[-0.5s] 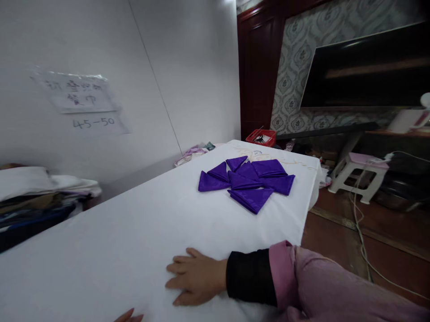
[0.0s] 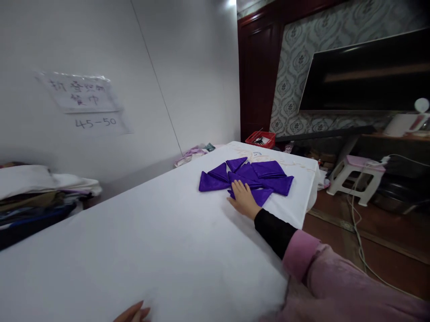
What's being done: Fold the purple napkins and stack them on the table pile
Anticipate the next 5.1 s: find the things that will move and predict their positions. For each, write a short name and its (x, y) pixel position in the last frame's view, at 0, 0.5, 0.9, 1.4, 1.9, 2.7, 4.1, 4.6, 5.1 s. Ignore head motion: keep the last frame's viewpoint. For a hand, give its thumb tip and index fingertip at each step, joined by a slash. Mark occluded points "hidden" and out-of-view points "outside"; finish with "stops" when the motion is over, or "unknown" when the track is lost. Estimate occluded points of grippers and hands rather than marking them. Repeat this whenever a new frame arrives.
purple napkin: hidden hidden hidden hidden hidden outside (140, 310) (174, 271) (173, 274)
right hand: (228, 199)/(231, 186) (231, 206)/(232, 195) (225, 216)/(222, 206) (193, 307)/(176, 296) (196, 304)/(177, 293) (186, 296)/(174, 267) (188, 295)/(176, 299) (201, 228)/(198, 225) (201, 236)/(199, 213)

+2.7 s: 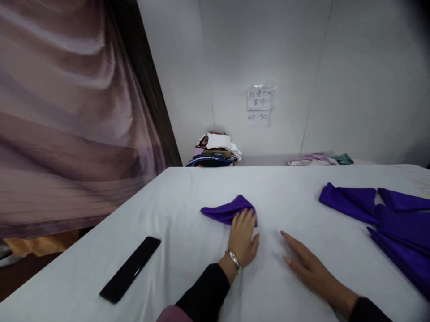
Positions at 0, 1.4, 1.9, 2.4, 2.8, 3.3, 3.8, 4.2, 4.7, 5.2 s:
purple napkin: (230, 211) (268, 233) (290, 234) (285, 236) (285, 236) (284, 236) (290, 238) (289, 241) (295, 218) (282, 227)
left hand: (256, 236)/(257, 215) (292, 279)/(297, 267) (283, 267)/(285, 270) (260, 243)/(263, 240) (264, 243)/(267, 241) (270, 253)/(277, 251) (269, 248)/(262, 223) (262, 249)/(265, 241) (237, 227)/(238, 223) (229, 215)/(231, 214)
right hand: (288, 259)/(283, 233) (289, 260)/(280, 252) (321, 227)/(315, 222) (314, 233)/(318, 213) (308, 244)/(297, 221) (300, 248)/(291, 228) (321, 236)/(303, 234) (337, 240)/(323, 242) (358, 218)/(348, 214) (317, 221)/(317, 223)

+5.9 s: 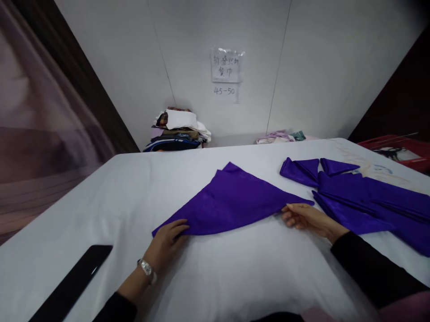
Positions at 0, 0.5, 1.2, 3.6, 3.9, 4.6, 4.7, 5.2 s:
purple napkin: (230, 201) (230, 202) (231, 201) (223, 225) (226, 224) (248, 217) (247, 216) (244, 213)
left hand: (185, 232)/(189, 226) (196, 214)/(191, 207) (227, 255)/(231, 259) (169, 297)/(171, 290) unknown
right hand: (287, 206)/(284, 212) (264, 200)/(260, 194) (238, 229)/(217, 223) (306, 237)/(296, 234) (320, 245)/(308, 245) (237, 249)/(226, 230) (236, 249)/(224, 221) (242, 239)/(246, 243)

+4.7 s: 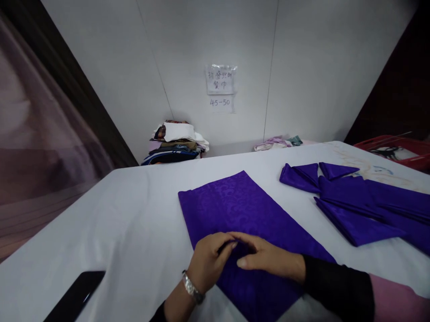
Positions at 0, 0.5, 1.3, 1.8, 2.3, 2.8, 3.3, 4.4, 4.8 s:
purple napkin: (249, 230) (238, 222) (247, 248) (245, 250) (232, 249) (234, 234) (230, 214) (225, 211) (221, 208)
left hand: (235, 244)/(240, 244) (240, 259)/(239, 242) (238, 315)/(233, 301) (189, 279)/(192, 291) unknown
right hand: (239, 270)/(224, 238) (244, 256)/(250, 261) (259, 297)/(259, 305) (262, 290)/(255, 291) (268, 238)/(251, 231) (256, 216)/(250, 212) (237, 177)/(238, 176) (228, 193)/(229, 184) (227, 226)/(222, 209)

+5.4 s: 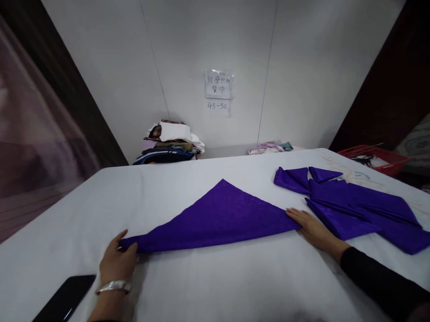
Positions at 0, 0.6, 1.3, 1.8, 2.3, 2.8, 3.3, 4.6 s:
purple napkin: (220, 217) (225, 221) (234, 219) (232, 226) stops
left hand: (134, 240)/(125, 232) (153, 258)/(146, 245) unknown
right hand: (302, 227)/(283, 214) (296, 215)/(280, 200) (282, 226)/(277, 210) (298, 217)/(297, 206) (263, 257)/(253, 234) (269, 255)/(259, 233) (268, 254)/(258, 233) (294, 225)/(290, 210)

